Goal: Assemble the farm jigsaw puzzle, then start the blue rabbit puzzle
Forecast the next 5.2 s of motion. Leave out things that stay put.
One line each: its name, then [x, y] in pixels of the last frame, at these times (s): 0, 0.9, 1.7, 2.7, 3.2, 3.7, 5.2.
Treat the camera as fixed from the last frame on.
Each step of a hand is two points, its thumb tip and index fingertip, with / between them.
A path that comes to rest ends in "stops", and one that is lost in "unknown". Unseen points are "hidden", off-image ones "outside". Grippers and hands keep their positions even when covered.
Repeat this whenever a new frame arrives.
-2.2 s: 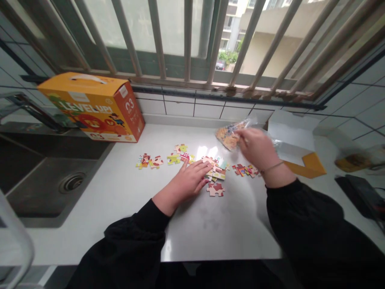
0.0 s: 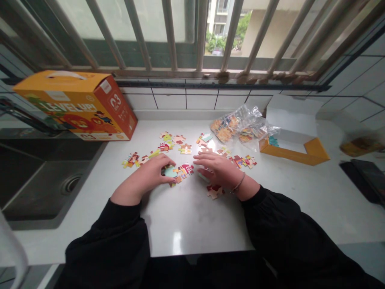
brown corner puzzle piece with green stripe: hidden [169, 184] [171, 200] stops
red barn door puzzle piece: [188, 169] [188, 169] [188, 169] [193, 177] [188, 183] [189, 189] [189, 189]
pale mint puzzle piece: [170, 171] [159, 159] hidden [158, 163] stops
left hand: [179, 179]/[176, 168] [164, 162]/[163, 158] [178, 166]/[179, 162] [198, 176]/[199, 178] [191, 173]/[196, 161] [195, 180]/[198, 181] [165, 156]/[150, 146]
right hand: [198, 170]/[191, 166] [182, 209]/[173, 198] [196, 219]/[188, 196] [194, 180]/[193, 159] [202, 173]/[195, 164] [210, 156]/[208, 151] [207, 162]/[212, 145]

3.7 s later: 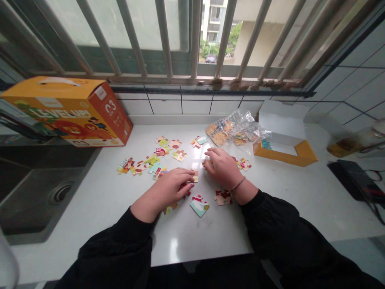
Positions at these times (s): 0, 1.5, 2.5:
left hand: [192, 185]/[195, 186] [162, 162]/[146, 151] [167, 161]/[151, 152]
right hand: [206, 160]/[204, 155] [204, 166]/[208, 149] [221, 171]/[231, 157]

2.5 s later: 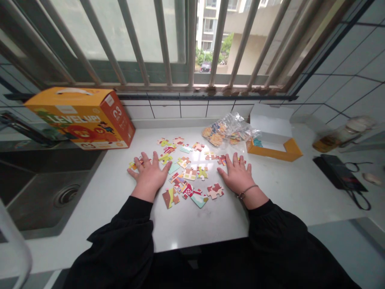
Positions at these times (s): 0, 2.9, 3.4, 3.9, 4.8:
bunch of teal-backed puzzle pieces: [257, 142] hidden hidden [261, 144] [231, 175]

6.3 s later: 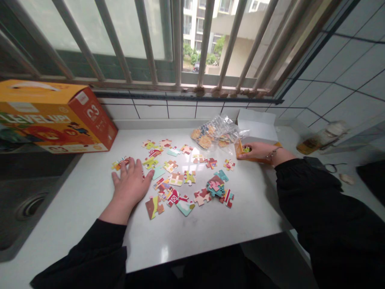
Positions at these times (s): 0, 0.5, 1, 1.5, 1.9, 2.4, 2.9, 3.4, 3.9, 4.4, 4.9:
small orange box with white lid: [260, 149] [260, 149] [260, 149] [268, 145] [269, 140] [267, 144] [267, 140] [268, 144] stops
brown corner puzzle piece with green stripe: [155, 207] [155, 207] [155, 207] [155, 207] [155, 207] [155, 207] [155, 207] [155, 207] [155, 207] [155, 207] [142, 214]
bunch of teal-backed puzzle pieces: [216, 187] [216, 187] [216, 187] [216, 187] [216, 187] [216, 187] [216, 187] [216, 187] [216, 187] [207, 197] [229, 185]
lime green puzzle piece: [250, 145] [255, 141] [244, 169] stops
left hand: [150, 169]/[137, 161] [150, 169]/[137, 160] [150, 169]/[137, 160] [150, 169]/[138, 160] [150, 168]/[138, 160] [149, 168]/[137, 160] [149, 168]/[138, 159] [150, 168]/[137, 160] [148, 167]/[139, 159] [193, 210]/[194, 187] [185, 203]/[187, 186]

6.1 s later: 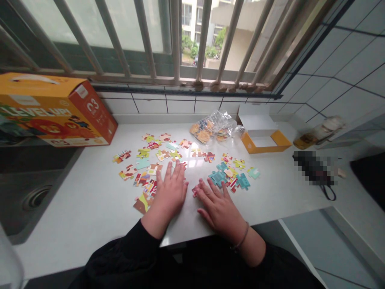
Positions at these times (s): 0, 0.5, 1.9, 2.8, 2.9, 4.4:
bunch of teal-backed puzzle pieces: [227, 177] [223, 175] [233, 174] [230, 169] [229, 168] hidden
left hand: [186, 183]/[186, 168] [191, 185]/[192, 171] [197, 185]/[202, 177] [209, 195]/[214, 183] [211, 196]/[216, 185] [188, 209]/[181, 184]
right hand: [203, 205]/[198, 187] [219, 186]/[214, 180] [209, 198]/[207, 195] [222, 172]/[226, 164] [222, 171]/[224, 161] [235, 197]/[235, 186]

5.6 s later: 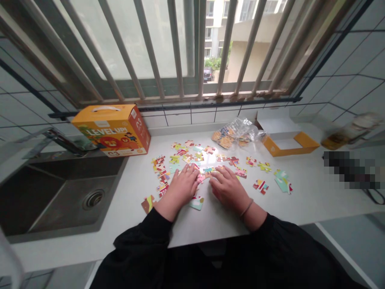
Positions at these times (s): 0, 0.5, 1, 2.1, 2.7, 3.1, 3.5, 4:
brown and teal puzzle piece: [208, 171] [210, 169] [210, 171] [208, 160] [210, 169] [211, 169] [212, 170] [214, 187]
red and yellow puzzle piece: [158, 161] [158, 161] [157, 162] [181, 155] [205, 158] [206, 159] [205, 163] [205, 178]
left hand: [197, 181]/[198, 172] [185, 170]/[188, 164] [158, 162]/[154, 158] [181, 148]/[177, 147] [208, 161]/[199, 158] [209, 162]/[204, 163] [212, 167]/[206, 167] [212, 186]/[210, 177]
right hand: [213, 186]/[209, 182] [216, 175]/[214, 176] [215, 174]/[214, 169] [212, 163]/[216, 163] [213, 165]/[217, 166] [211, 167]/[213, 167] [210, 168]/[213, 168] [217, 168]/[220, 173]

